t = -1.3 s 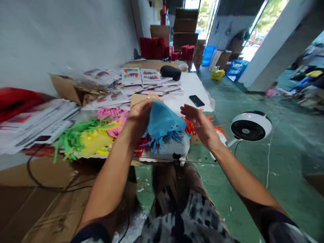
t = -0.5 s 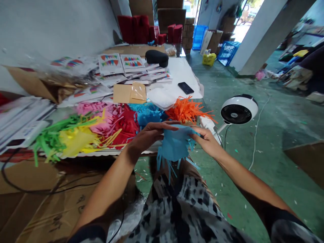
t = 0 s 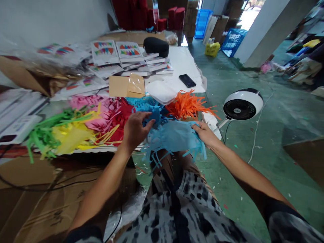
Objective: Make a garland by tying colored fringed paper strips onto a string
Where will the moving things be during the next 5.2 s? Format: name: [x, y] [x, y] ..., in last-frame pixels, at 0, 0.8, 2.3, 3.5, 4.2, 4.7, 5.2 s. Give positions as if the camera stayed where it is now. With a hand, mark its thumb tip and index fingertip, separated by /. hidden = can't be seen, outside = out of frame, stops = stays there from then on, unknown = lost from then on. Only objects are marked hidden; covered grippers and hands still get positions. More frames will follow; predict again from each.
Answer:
blue fringed tissue paper sheet: [175, 137] [181, 136] [184, 135] [178, 134] [181, 133] [179, 133] [181, 132]
left hand: [158, 121]/[155, 114] [178, 146]/[181, 142] [175, 143]/[186, 137] [165, 141]/[166, 143] [178, 141]/[181, 139] [169, 134]/[166, 137] [174, 135]/[178, 131]
right hand: [188, 125]/[189, 129] [192, 143]/[187, 142] [186, 131]/[189, 132] [189, 140]/[185, 138] [185, 139]/[183, 137] [188, 130]/[190, 132] [187, 130]/[186, 128]

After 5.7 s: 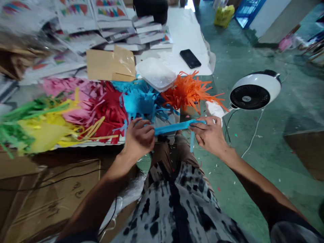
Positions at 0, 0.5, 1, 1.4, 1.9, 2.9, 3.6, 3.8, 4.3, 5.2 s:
blue fringed tissue paper sheet: [173, 128] [180, 125] [176, 125] [176, 125] [172, 126] [176, 125] [178, 132] [182, 133] [176, 142] [178, 158]
left hand: [154, 134]/[159, 136] [174, 131]/[175, 132] [168, 126]/[166, 128] [170, 126]/[171, 123] [154, 132]/[159, 131] [171, 124]/[168, 125] [165, 140]/[173, 134] [168, 142]/[173, 134] [170, 146]/[173, 146] [188, 156]/[184, 157]
right hand: [196, 132]/[189, 130] [185, 129]/[184, 128] [185, 123]/[187, 124] [184, 123]/[182, 122] [191, 128]/[186, 127] [184, 122]/[184, 123] [191, 133]/[188, 132] [195, 132]/[192, 129] [183, 146]/[179, 143] [193, 144]/[188, 146]

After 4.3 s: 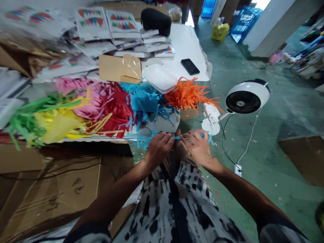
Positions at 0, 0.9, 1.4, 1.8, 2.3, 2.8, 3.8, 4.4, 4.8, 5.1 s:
blue fringed tissue paper sheet: [177, 138] [180, 146] [177, 143] [164, 134] [153, 133] [145, 133] [159, 136] [160, 136] [163, 136] [165, 137]
left hand: [171, 142]/[174, 142] [188, 144]/[185, 147] [185, 127]/[181, 128] [171, 118]/[170, 121] [160, 119]/[158, 120] [150, 112]/[151, 114] [165, 133]/[168, 133] [170, 135]/[169, 134] [174, 136]/[172, 137] [179, 137]/[177, 138]
right hand: [184, 141]/[179, 139] [193, 135]/[188, 136] [181, 120]/[180, 119] [169, 110]/[170, 112] [164, 87]/[164, 86] [162, 81]/[164, 82] [174, 132]/[179, 140] [180, 135]/[186, 141] [185, 136]/[192, 141] [183, 138]/[189, 143]

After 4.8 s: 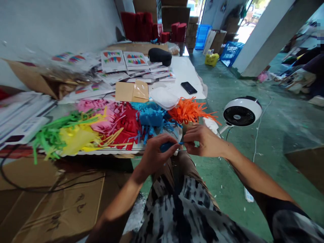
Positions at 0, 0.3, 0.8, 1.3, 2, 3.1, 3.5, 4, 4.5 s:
blue fringed tissue paper sheet: [170, 146] [172, 146] [173, 143] [176, 146] [175, 142] [184, 100] [196, 97] [187, 102] [187, 107]
left hand: [180, 145]/[178, 146] [183, 146]/[182, 147] [181, 140]/[182, 140] [184, 139]/[184, 138] [181, 140]/[183, 144] [172, 139]/[173, 147] stops
right hand: [188, 145]/[194, 149] [187, 147]/[192, 151] [187, 138]/[188, 139] [187, 135]/[189, 138] [181, 135]/[183, 143] [187, 113]/[184, 115] [198, 111]/[193, 114] [190, 115]/[191, 118] [191, 121]/[190, 123]

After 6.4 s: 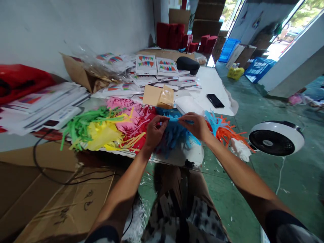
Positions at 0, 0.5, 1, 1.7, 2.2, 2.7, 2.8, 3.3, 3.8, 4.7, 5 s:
blue fringed tissue paper sheet: [176, 127] [176, 125] [175, 119] [227, 125] [247, 206] [232, 211] [225, 205] [203, 161] [207, 158] [204, 156] [204, 157]
left hand: [168, 121]/[169, 120] [167, 123]/[168, 116] [168, 131]/[172, 130] [176, 120]/[184, 115] [268, 213]/[254, 205] [216, 205]/[226, 197] [204, 201]/[214, 198] [180, 157]/[178, 153] [209, 176]/[224, 167] [196, 156]/[196, 156] [195, 155]/[193, 157]
right hand: [179, 121]/[177, 121] [175, 111]/[174, 112] [173, 100]/[173, 102] [265, 121]/[258, 120] [283, 206]/[258, 153] [251, 201]/[250, 196] [247, 199]/[255, 198] [218, 154]/[218, 155] [215, 153]/[209, 146] [217, 159]/[213, 161] [214, 155]/[215, 155]

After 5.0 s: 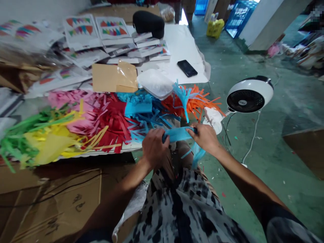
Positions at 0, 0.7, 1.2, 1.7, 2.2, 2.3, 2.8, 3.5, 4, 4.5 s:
left hand: [168, 136]/[166, 138] [176, 145]/[187, 138] [175, 146]/[186, 139] [164, 142]/[170, 141] [174, 140]/[176, 139] [170, 138]/[170, 139] [166, 133]/[164, 136] [169, 140]/[177, 138] [177, 139]/[181, 138] [177, 136]/[176, 136]
right hand: [188, 130]/[189, 129] [187, 128]/[190, 127] [194, 142]/[186, 137] [192, 136]/[190, 137] [188, 136]/[187, 135] [190, 134]/[190, 134] [191, 129]/[193, 130] [192, 139]/[183, 136] [197, 138]/[188, 135] [184, 134]/[185, 133]

